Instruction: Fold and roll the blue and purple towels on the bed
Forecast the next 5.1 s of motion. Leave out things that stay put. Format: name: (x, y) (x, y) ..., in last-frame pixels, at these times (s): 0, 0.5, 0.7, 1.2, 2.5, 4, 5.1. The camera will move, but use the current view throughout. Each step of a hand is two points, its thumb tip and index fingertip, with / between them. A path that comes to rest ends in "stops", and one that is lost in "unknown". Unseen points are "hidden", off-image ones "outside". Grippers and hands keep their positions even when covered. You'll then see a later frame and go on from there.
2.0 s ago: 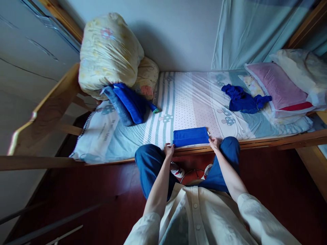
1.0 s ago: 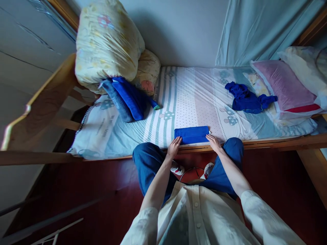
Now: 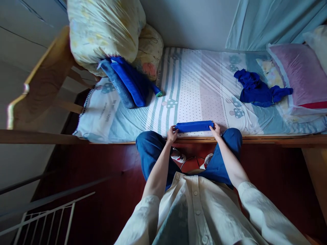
blue towel: (195, 126) (194, 126) (194, 126) (194, 126) (195, 118) (118, 92) (123, 88)
left hand: (177, 129)/(177, 126) (176, 125)/(176, 127) (176, 124)/(176, 128) (176, 125)/(177, 128) (191, 117)/(188, 111) (133, 108)/(126, 104) (136, 107)/(122, 101)
right hand: (210, 125)/(210, 123) (209, 122)/(210, 124) (209, 121)/(210, 124) (210, 121)/(210, 125) (192, 125)/(192, 110) (100, 91)/(110, 87) (122, 97)/(128, 87)

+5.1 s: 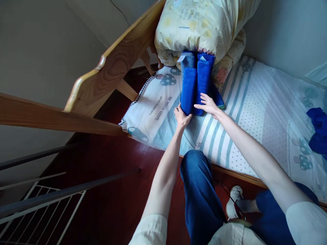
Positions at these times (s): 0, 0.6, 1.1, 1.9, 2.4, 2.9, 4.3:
blue towel: (189, 91) (192, 97) stops
blue towel: (319, 120) (319, 120) (319, 120) (313, 130) (320, 133) (287, 187) outside
left hand: (192, 114)/(181, 103) (245, 167)/(251, 157) (241, 169)/(250, 157) (235, 167)/(247, 156) (234, 167)/(246, 156) unknown
right hand: (193, 106)/(198, 93) (288, 165)/(290, 165) (318, 160)/(317, 155) (318, 142)/(318, 140) (317, 142)/(314, 140) (315, 211)/(310, 211) outside

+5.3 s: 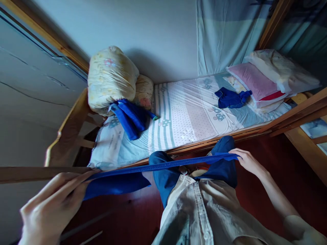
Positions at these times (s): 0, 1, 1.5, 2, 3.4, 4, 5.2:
blue towel: (163, 167) (173, 148) (175, 142) (181, 117) (186, 125) (184, 122) (184, 122)
left hand: (83, 186)/(89, 170) (103, 153)/(109, 154) (107, 150)/(116, 150) (132, 118)/(134, 118) (157, 146)/(159, 148) (177, 136)/(176, 132) (177, 138)/(175, 132)
right hand: (238, 156)/(226, 152) (251, 128)/(244, 127) (248, 123)/(246, 124) (231, 100)/(228, 100) (223, 130)/(221, 131) (179, 134)/(177, 129) (216, 125)/(216, 122)

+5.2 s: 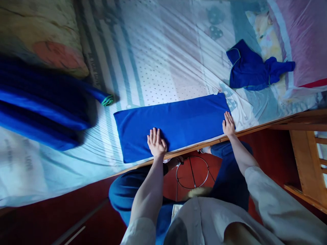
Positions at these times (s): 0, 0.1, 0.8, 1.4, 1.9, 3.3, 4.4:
left hand: (162, 138)/(158, 128) (161, 138)/(158, 128) (162, 137)/(159, 127) (164, 136)/(160, 126) (153, 134)/(153, 125) (151, 124)/(145, 115) (161, 129)/(155, 119)
right hand: (223, 120)/(223, 112) (225, 120)/(225, 112) (183, 125)/(184, 114) (179, 128)/(180, 117) (180, 128)/(180, 117) (180, 129)/(179, 117) (197, 109)/(196, 100)

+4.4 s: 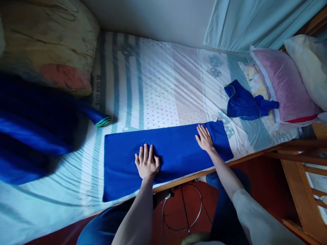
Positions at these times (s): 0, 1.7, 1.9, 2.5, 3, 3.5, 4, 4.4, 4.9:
blue towel: (171, 153) (171, 153) (171, 153) (171, 153) (171, 153) (183, 159) (182, 158) (187, 164) (204, 203)
left hand: (157, 155)/(152, 143) (157, 155)/(153, 143) (157, 155)/(153, 143) (182, 178)/(185, 166) (181, 153)/(183, 145) (182, 131)/(183, 127) (181, 129)/(183, 127) (178, 128)/(182, 127) (177, 123)/(185, 122)
right hand: (196, 135)/(196, 126) (228, 146)/(225, 138) (225, 148)/(222, 144) (187, 170)/(185, 171) (182, 175)/(182, 176) (185, 172)/(185, 174) (186, 172)/(185, 174) (186, 176)/(187, 176) (206, 185)/(204, 185)

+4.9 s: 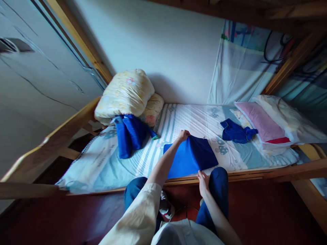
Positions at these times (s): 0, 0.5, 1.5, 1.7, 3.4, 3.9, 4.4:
blue towel: (191, 155) (196, 144) (191, 164) (189, 170) hidden (187, 158) (187, 160)
left hand: (186, 135)/(190, 135) (175, 123)/(176, 121) (160, 154)/(158, 150) (158, 159)/(156, 154) unknown
right hand: (199, 170)/(198, 174) (222, 143)/(225, 138) (223, 158)/(222, 151) (221, 160)/(221, 154) unknown

